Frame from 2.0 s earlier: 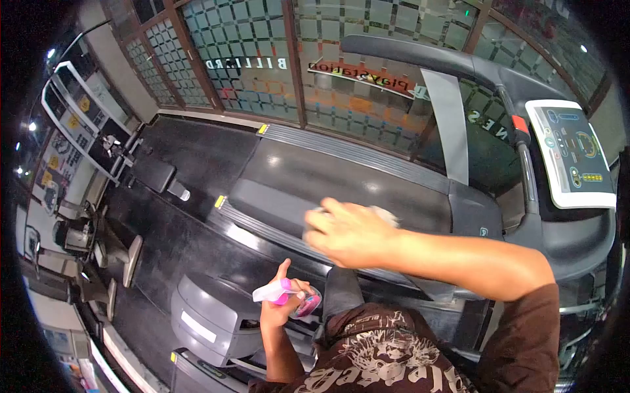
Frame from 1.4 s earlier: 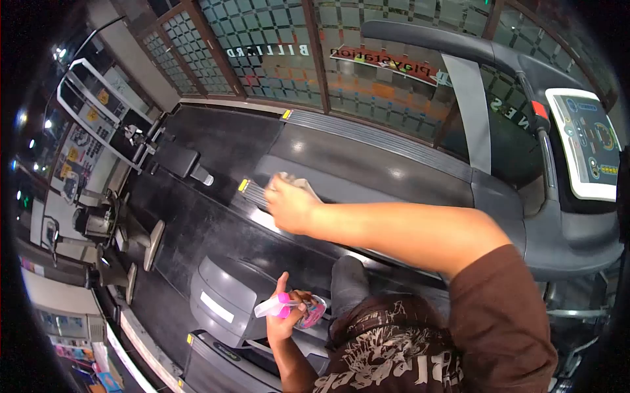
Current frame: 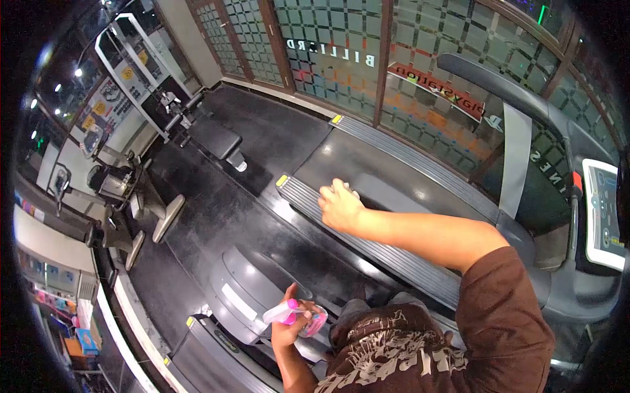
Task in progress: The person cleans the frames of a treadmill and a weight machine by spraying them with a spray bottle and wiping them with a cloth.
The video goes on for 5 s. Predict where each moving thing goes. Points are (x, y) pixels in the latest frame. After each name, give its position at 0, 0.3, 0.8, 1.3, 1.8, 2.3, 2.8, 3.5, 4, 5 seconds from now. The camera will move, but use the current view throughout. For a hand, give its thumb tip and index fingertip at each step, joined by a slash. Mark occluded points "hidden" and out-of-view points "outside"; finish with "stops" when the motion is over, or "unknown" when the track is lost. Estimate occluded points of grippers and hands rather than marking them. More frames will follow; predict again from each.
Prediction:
pink spray bottle: (295, 314) (330, 295) (448, 276) (478, 270) (470, 267) (472, 269) (467, 267) (469, 266) (466, 270) (465, 271)
beige cleaning cloth: (349, 191) (419, 233) (529, 295) (574, 240) (574, 203) (578, 218) (576, 253) (577, 197) (572, 230) (522, 255)
left hand: (310, 314)/(297, 286) (347, 300)/(340, 268) (459, 292)/(472, 266) (480, 287)/(497, 265) (476, 279)/(486, 258) (480, 280)/(486, 258) (475, 280)/(484, 260) stops
right hand: (334, 218)/(336, 212) (404, 262)/(407, 253) (540, 306)/(531, 303) (577, 243)/(581, 233) (578, 198)/(583, 193) (574, 224)/(583, 218) (574, 258)/(581, 254) (576, 197)/(584, 194) (571, 238)/(580, 224) (519, 262)/(518, 253)

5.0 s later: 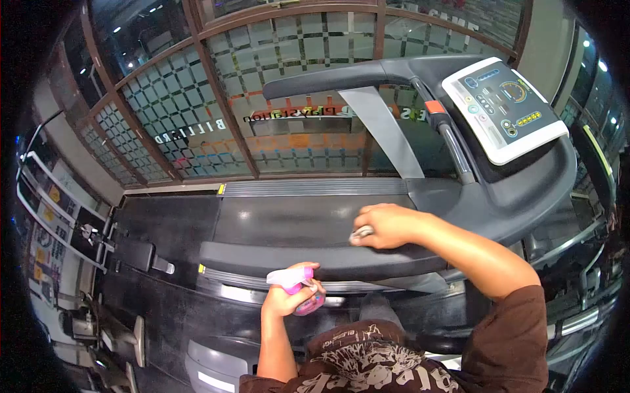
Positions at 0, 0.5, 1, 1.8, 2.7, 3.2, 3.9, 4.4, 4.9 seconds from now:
pink spray bottle: (298, 284) (298, 285) (297, 285) (299, 285) (288, 289) (291, 283) (301, 285) (305, 286) (297, 303)
beige cleaning cloth: (361, 235) (378, 224) (449, 213) (395, 241) (561, 166) (568, 176) (556, 221) (507, 209) (363, 230)
left hand: (315, 288)/(316, 266) (310, 290)/(313, 267) (312, 289)/(315, 267) (314, 288)/(316, 267) (304, 293)/(303, 271) (310, 290)/(312, 272) (319, 294)/(322, 277) (320, 292)/(323, 272) (316, 306)/(317, 288)
right hand: (357, 245)/(358, 234) (378, 228)/(383, 222) (450, 233)/(453, 215) (410, 268)/(401, 254) (560, 164)/(576, 164) (568, 184)/(573, 185) (558, 200)/(554, 212) (515, 224)/(519, 208) (354, 258)/(350, 249)

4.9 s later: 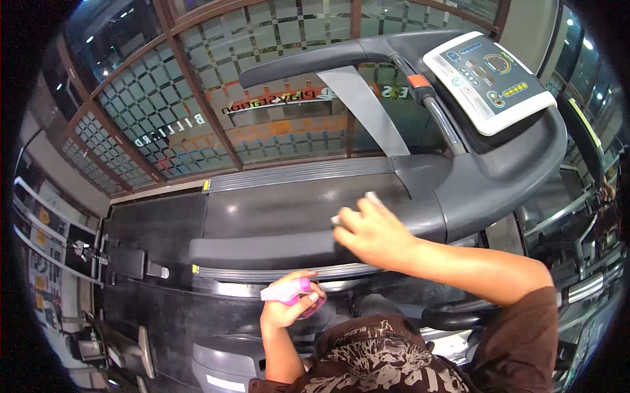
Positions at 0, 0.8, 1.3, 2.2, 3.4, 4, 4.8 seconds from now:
pink spray bottle: (295, 293) (276, 282) (238, 278) (169, 285) (162, 294) (158, 294) (152, 295)
beige cleaning cloth: (356, 208) (406, 208) (336, 231) (277, 233) (262, 237) (180, 242) (202, 240)
left hand: (315, 294)/(314, 275) (295, 282)/(290, 261) (256, 281)/(252, 260) (180, 287)/(177, 268) (169, 293)/(167, 277) (167, 294)/(162, 274) (161, 295)/(156, 277)
right hand: (350, 239)/(345, 230) (415, 209)/(409, 203) (343, 232)/(333, 225) (295, 236)/(280, 226) (275, 249)/(266, 243) (183, 261)/(182, 256) (185, 277)/(189, 270)

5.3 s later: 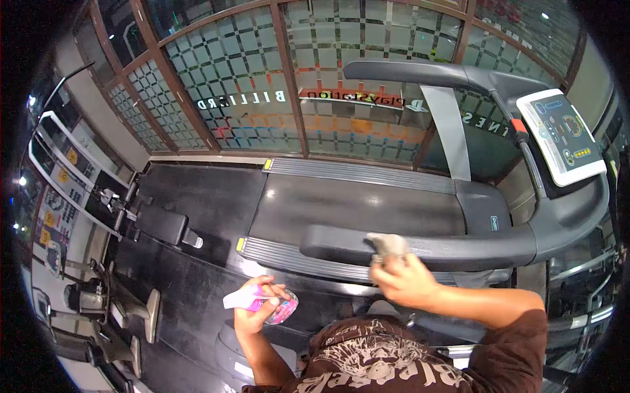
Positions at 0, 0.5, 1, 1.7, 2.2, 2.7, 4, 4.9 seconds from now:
pink spray bottle: (262, 301) (277, 303) (303, 316) (339, 308) (252, 294) (192, 268) (157, 199) (180, 130)
beige cleaning cloth: (389, 247) (357, 244) (402, 263) (512, 251) (385, 247) (279, 223) (207, 174) (204, 142)
left hand: (277, 301)/(269, 277) (293, 304)/(286, 279) (319, 315)/(310, 292) (356, 309)/(353, 287) (268, 296)/(262, 275) (204, 273)/(203, 257) (163, 199)/(164, 196) (183, 130)/(185, 131)
right hand: (388, 285)/(385, 273) (322, 280)/(325, 272) (411, 297)/(412, 289) (520, 264)/(516, 258) (388, 258)/(378, 249) (281, 230)/(277, 223) (207, 174)/(212, 173) (202, 142)/(209, 143)

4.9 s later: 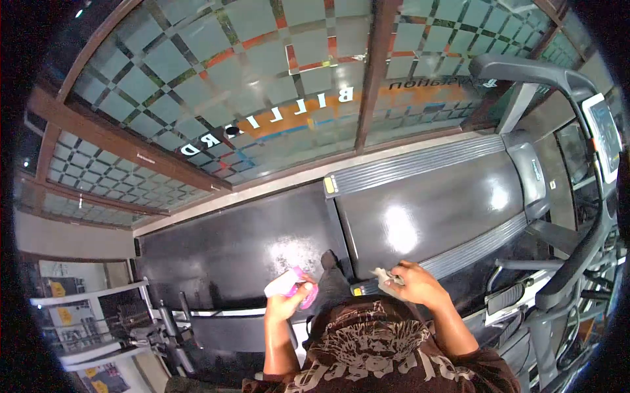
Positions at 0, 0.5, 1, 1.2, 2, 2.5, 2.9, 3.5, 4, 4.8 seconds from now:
pink spray bottle: (293, 286) (274, 255) (305, 283) (313, 288) (326, 280) stops
beige cleaning cloth: (388, 281) (373, 271) (409, 317) (397, 293) (332, 215) (347, 261) (328, 208) (342, 268) (336, 236) (328, 216)
left hand: (310, 286)/(308, 280) (286, 254)/(283, 246) (312, 281)/(310, 277) (320, 284)/(318, 283) (330, 275)/(326, 274) (323, 274)/(321, 275) (326, 274)/(323, 274) (323, 274)/(321, 274) (322, 275)/(320, 274) (327, 272)/(323, 271)
right hand: (388, 285)/(394, 275) (371, 268)/(381, 264) (401, 316)/(406, 299) (395, 297)/(397, 283) (332, 225)/(331, 219) (344, 270)/(344, 266) (330, 215)/(328, 210) (341, 275)/(343, 271) (336, 245)/(335, 238) (327, 225)/(326, 218)

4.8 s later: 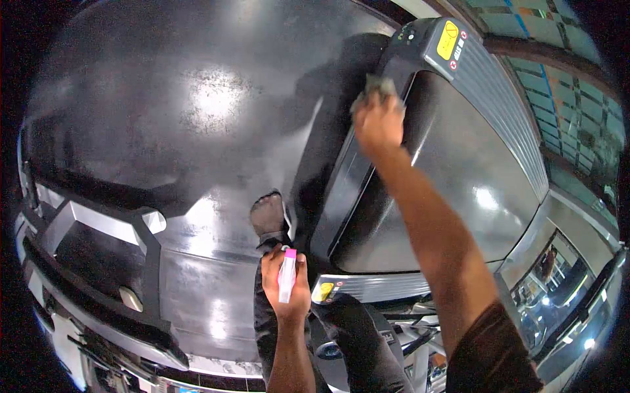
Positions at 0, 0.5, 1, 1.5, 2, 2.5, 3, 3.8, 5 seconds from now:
pink spray bottle: (287, 275) (283, 271) (280, 271) (286, 271) (280, 270) (284, 273) (282, 272) (286, 274) (303, 273)
beige cleaning cloth: (377, 93) (312, 216) (372, 102) (322, 232) (354, 149) (333, 129) (337, 227) (341, 183) (362, 196)
left hand: (301, 260)/(290, 254) (298, 256)/(286, 249) (294, 256)/(284, 251) (300, 257)/(287, 250) (293, 257)/(280, 251) (294, 259)/(283, 255) (294, 259)/(281, 253) (298, 261)/(285, 254) (316, 262)/(310, 259)
right hand: (359, 112)/(366, 94) (321, 225)/(317, 209) (369, 127)/(376, 112) (319, 257)/(318, 240) (353, 169)/(364, 158) (354, 144)/(355, 136) (339, 248)/(341, 240) (351, 201)/(355, 188) (374, 210)/(375, 190)

